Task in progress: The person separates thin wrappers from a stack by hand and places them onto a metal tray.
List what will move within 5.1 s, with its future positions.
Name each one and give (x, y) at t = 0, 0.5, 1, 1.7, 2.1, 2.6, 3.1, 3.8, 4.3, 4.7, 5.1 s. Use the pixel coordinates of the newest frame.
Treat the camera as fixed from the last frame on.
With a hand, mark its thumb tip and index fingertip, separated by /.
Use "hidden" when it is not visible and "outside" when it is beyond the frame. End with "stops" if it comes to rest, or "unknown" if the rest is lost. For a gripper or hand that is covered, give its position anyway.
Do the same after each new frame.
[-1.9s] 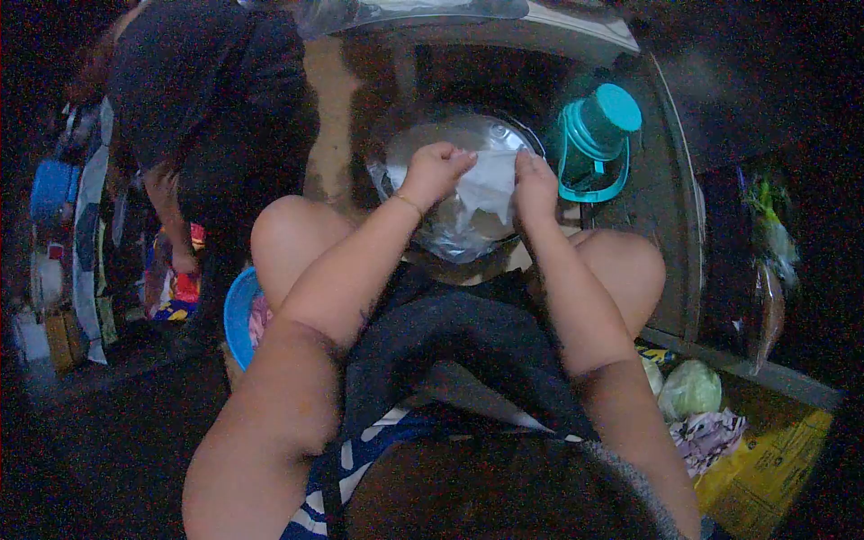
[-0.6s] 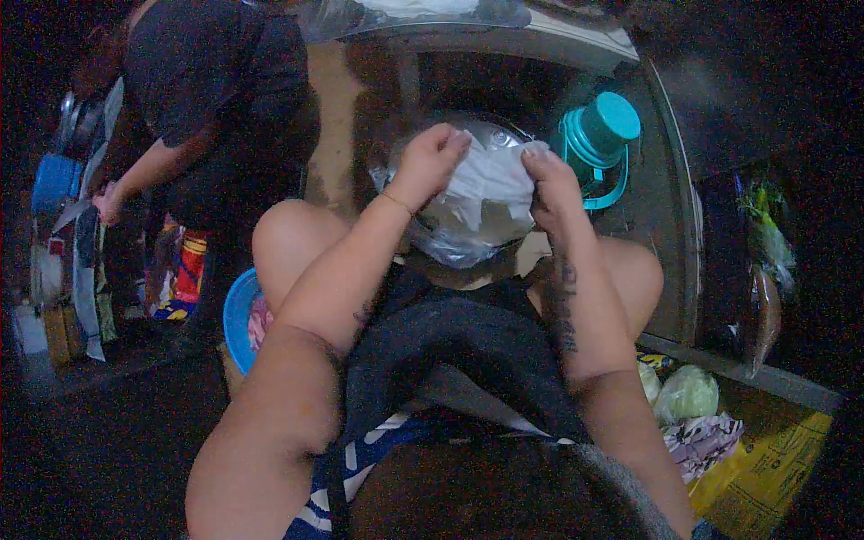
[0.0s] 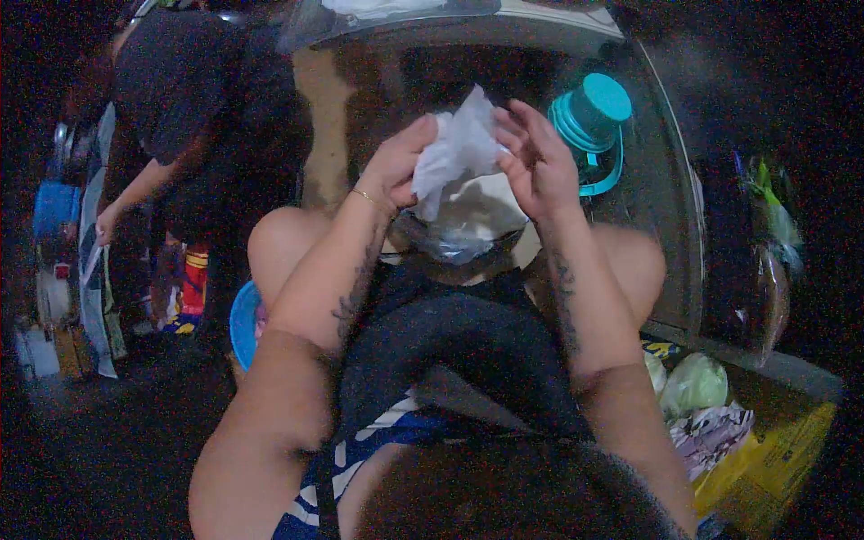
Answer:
thin white wrapper: (459, 151) (469, 154) (477, 159) (466, 184) (480, 173) (478, 176) (475, 181) (488, 182) (486, 170) (494, 168) (503, 183)
left hand: (431, 117)/(458, 123) (425, 126)/(436, 130) (466, 159)/(462, 146) (462, 154)/(459, 149) (468, 159)/(467, 150) (471, 161)/(463, 156) (466, 157)/(460, 155) (473, 165)/(476, 180) (480, 161)/(481, 145) (469, 156)/(463, 150) (474, 179)/(486, 166)
right hand: (543, 116)/(511, 110) (503, 146)/(495, 125) (478, 169)/(473, 152) (491, 158)/(484, 147) (493, 153)/(488, 157) (490, 147)/(479, 161) (486, 158)/(481, 169) (499, 160)/(498, 164) (505, 144)/(504, 137) (514, 142)/(513, 145) (500, 155)/(514, 150)

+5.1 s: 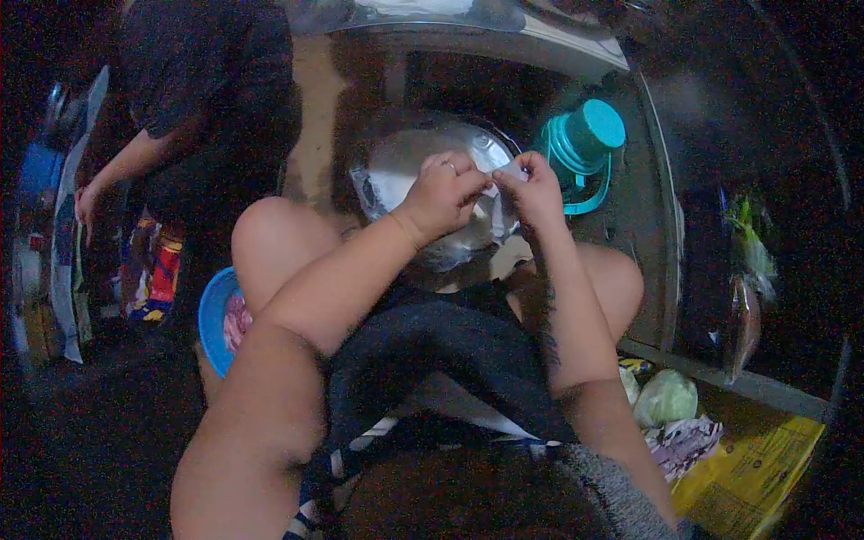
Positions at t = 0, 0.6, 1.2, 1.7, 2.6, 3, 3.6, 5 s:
thin white wrapper: (498, 202) (513, 192) (515, 195) (490, 199) (488, 178) (487, 177) (491, 181) (475, 184)
left hand: (471, 197)/(485, 185) (468, 204)/(489, 184) (468, 166)/(474, 159) (478, 190)/(476, 179) (451, 192)/(462, 181) (470, 197)/(478, 186) (455, 218)/(473, 202) (452, 169)/(453, 162)
right hand: (498, 175)/(511, 171) (524, 159)/(530, 155) (533, 152)/(508, 155) (499, 169)/(489, 165) (496, 147)/(503, 136) (489, 155)/(492, 142) (493, 154)/(499, 140) (483, 145)/(483, 145)

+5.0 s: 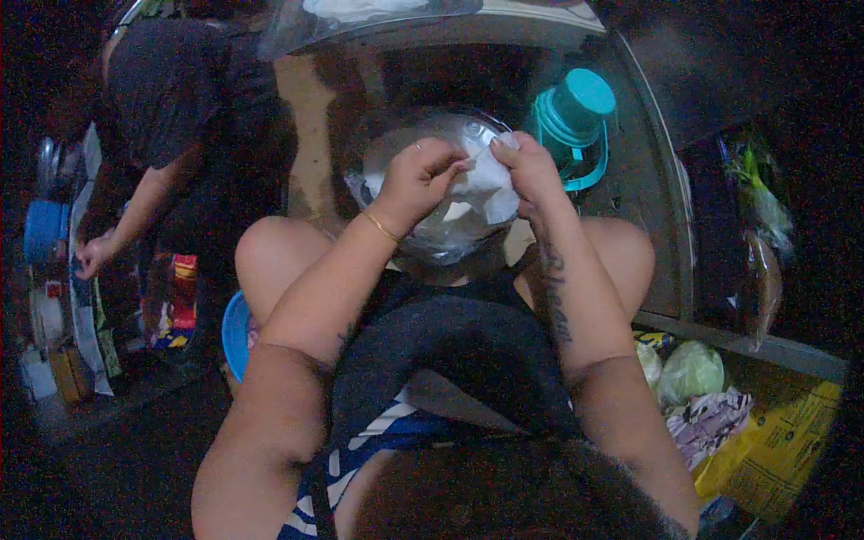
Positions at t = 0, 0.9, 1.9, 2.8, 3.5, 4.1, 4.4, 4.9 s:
thin white wrapper: (487, 181) (480, 183) (439, 162) (442, 183) (445, 172) (462, 187) (462, 180) (453, 159)
left hand: (462, 167)/(462, 160) (471, 195)/(470, 180) (426, 120)/(420, 126) (439, 129)/(447, 129) (430, 120)/(436, 122) (447, 130)/(438, 126) (427, 123)/(416, 124) (379, 104)/(371, 106)
right hand: (492, 143)/(492, 144) (518, 149)/(509, 144) (457, 177)/(460, 177) (446, 185)/(429, 190) (448, 195)/(430, 175) (487, 156)/(493, 162) (511, 152)/(516, 160) (536, 142)/(542, 149)

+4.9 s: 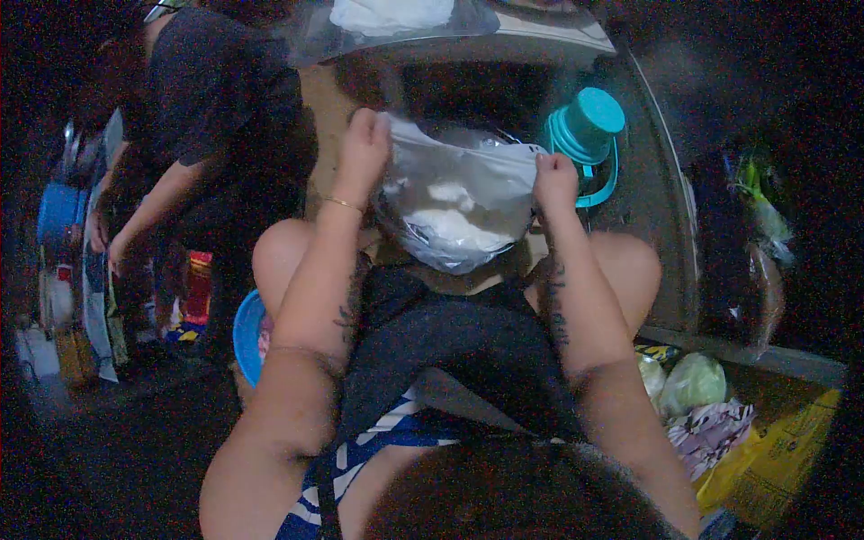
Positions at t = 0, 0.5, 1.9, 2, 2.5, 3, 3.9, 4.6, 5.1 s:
thin white wrapper: (456, 173) (462, 198) hidden hidden hidden hidden hidden hidden hidden
thin white wrapper: hidden hidden hidden hidden (423, 209) (437, 174) (441, 204) (433, 174) (428, 149)
left hand: (385, 119)/(377, 120) (450, 168)/(442, 165) (414, 181)/(415, 169) (412, 227)/(418, 215) (412, 203)/(405, 198) (432, 152)/(444, 157) (449, 170)/(444, 168) (412, 135)/(410, 137) (420, 151)/(427, 106)
right hand: (538, 156)/(544, 162) (484, 160)/(485, 166) (508, 163)/(503, 165) (508, 153)/(502, 156) (500, 176)/(499, 177) (426, 197)/(440, 185) (464, 180)/(464, 182) (487, 169)/(471, 165) (483, 166)/(492, 158)

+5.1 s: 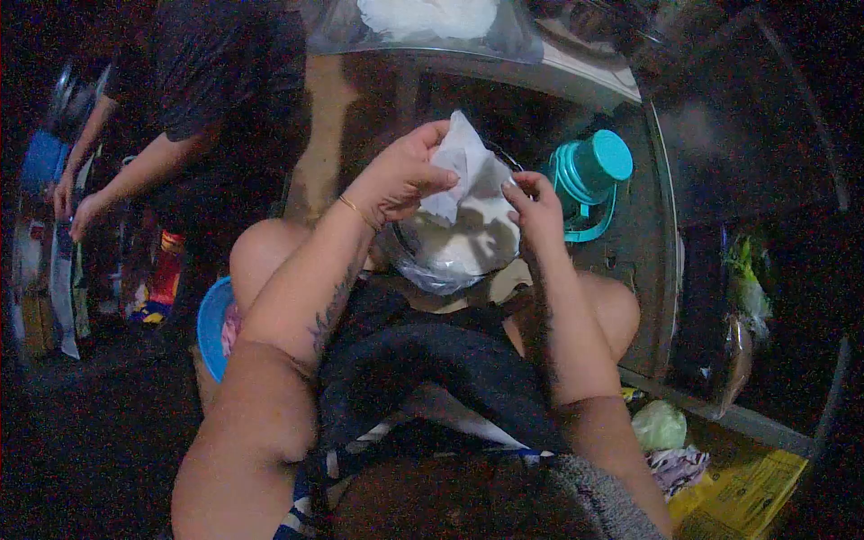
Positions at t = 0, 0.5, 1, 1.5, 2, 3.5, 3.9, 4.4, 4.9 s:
thin white wrapper: (462, 169) (469, 179) (461, 226) (461, 226) (457, 220) (471, 206) (476, 188) (471, 215) (468, 217)
left hand: (461, 177)/(467, 132) (461, 204)/(476, 150) (455, 221)/(485, 167) (468, 202)/(466, 197) (464, 187)/(466, 191) (468, 188)/(473, 175) (468, 181)/(474, 170) (476, 197)/(476, 187) (471, 184)/(463, 196)
right hand: (506, 187)/(515, 179) (470, 203)/(499, 178) (477, 220)/(481, 192) (496, 194)/(500, 184) (480, 207)/(489, 194) (498, 192)/(491, 195) (516, 186)/(503, 184) (499, 192)/(498, 191) (496, 196)/(494, 198)

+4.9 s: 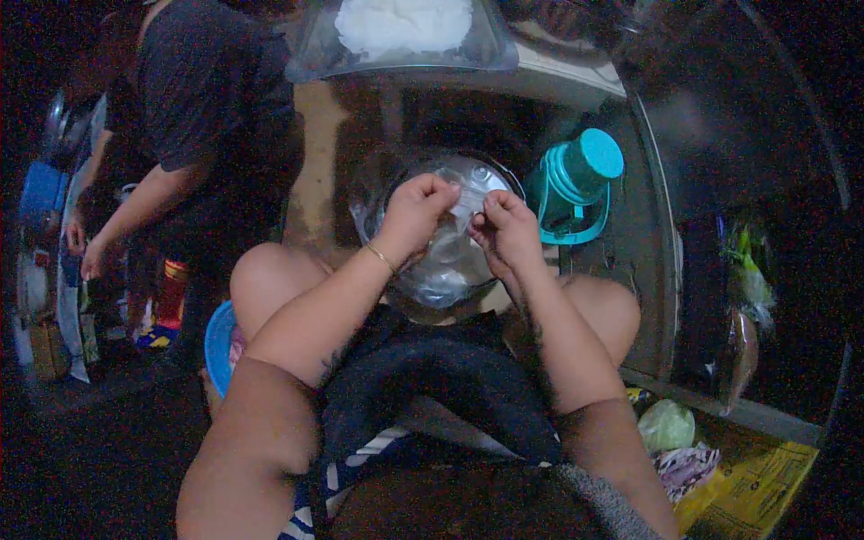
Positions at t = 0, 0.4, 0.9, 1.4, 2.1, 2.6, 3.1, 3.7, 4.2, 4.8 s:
thin white wrapper: (458, 223) (461, 214) (463, 221) (466, 218) (466, 208) (448, 189) (475, 196) (463, 212) (465, 216) (470, 228)
left hand: (459, 189)/(451, 202) (458, 192)/(451, 201) (462, 194)/(453, 199) (450, 181)/(449, 194) (461, 187)/(455, 183) (410, 158)/(425, 156) (466, 210)/(466, 173) (456, 196)/(452, 201) (456, 192)/(450, 197) (477, 212)/(471, 208)
right hand: (485, 200)/(484, 202) (474, 199)/(478, 202) (482, 202)/(494, 208) (492, 196)/(499, 204) (489, 192)/(492, 195) (474, 209)/(434, 219) (474, 209)/(474, 187) (481, 212)/(482, 195) (480, 202)/(482, 198) (486, 206)/(486, 203)

